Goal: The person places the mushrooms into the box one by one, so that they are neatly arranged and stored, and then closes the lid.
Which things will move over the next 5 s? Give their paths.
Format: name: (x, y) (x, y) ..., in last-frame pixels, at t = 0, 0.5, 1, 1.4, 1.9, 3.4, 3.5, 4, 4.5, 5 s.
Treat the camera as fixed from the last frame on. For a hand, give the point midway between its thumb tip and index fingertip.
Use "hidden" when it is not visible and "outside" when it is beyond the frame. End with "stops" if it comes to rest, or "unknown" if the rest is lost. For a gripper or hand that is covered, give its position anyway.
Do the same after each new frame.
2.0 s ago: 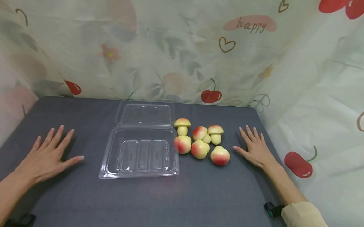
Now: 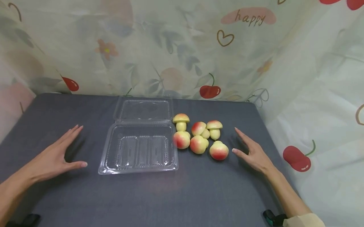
yellow and red toy mushroom: (219, 151) (219, 151) (219, 151) (219, 151) (219, 151) (218, 151) (217, 151) (212, 151) (204, 150) (194, 149)
left hand: (89, 144) (97, 148) (108, 150) (113, 152) (115, 150) stops
right hand: (232, 139) (226, 143) (221, 146) (218, 146) (217, 146) (216, 148) (215, 148) (211, 148) (203, 148) (192, 146)

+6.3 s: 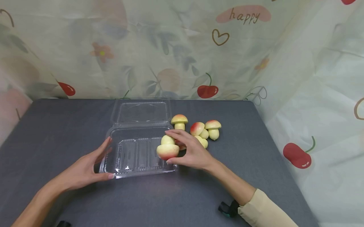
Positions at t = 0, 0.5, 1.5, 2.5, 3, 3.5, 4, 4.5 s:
yellow and red toy mushroom: (168, 149) (158, 151) (144, 152) (136, 155) (132, 156) (131, 159) (128, 160) (125, 162)
right hand: (167, 146) (158, 148) (143, 150) (134, 152) (131, 154) (129, 157) (128, 157) (125, 157)

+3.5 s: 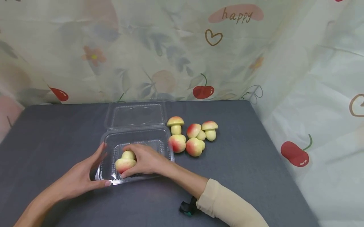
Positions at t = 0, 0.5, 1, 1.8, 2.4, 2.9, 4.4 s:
yellow and red toy mushroom: (126, 163) (124, 164) (120, 167) (116, 169) stops
right hand: (125, 161) (123, 162) (121, 161) (122, 162) (127, 158) (134, 150) (174, 127)

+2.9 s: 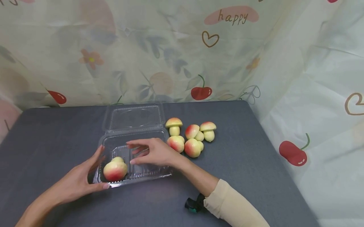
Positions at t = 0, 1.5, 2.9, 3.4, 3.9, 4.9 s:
right hand: (132, 152) (172, 128) (202, 123) (207, 126) (209, 128) (206, 129)

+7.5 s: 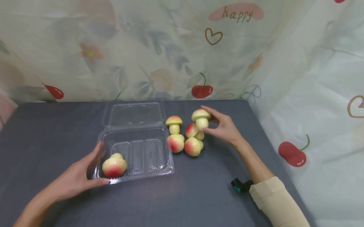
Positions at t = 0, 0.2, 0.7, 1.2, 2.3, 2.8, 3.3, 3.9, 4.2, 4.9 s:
yellow and red toy mushroom: (201, 119) (198, 119) (189, 119) (179, 121) (153, 130) (142, 133) (135, 135) (125, 141) (122, 143) (119, 146)
right hand: (201, 118) (198, 119) (188, 119) (179, 121) (156, 130) (145, 132) (137, 135) (128, 140) (124, 142) (122, 144)

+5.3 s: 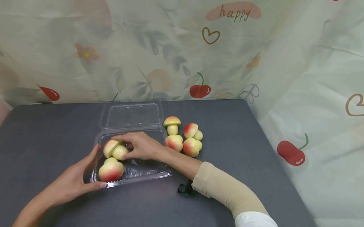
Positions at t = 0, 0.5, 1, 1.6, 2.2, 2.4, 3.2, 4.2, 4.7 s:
right hand: (119, 147) (119, 146) (121, 145) (128, 139) (141, 132) (146, 130) (167, 127) (187, 130) (193, 136)

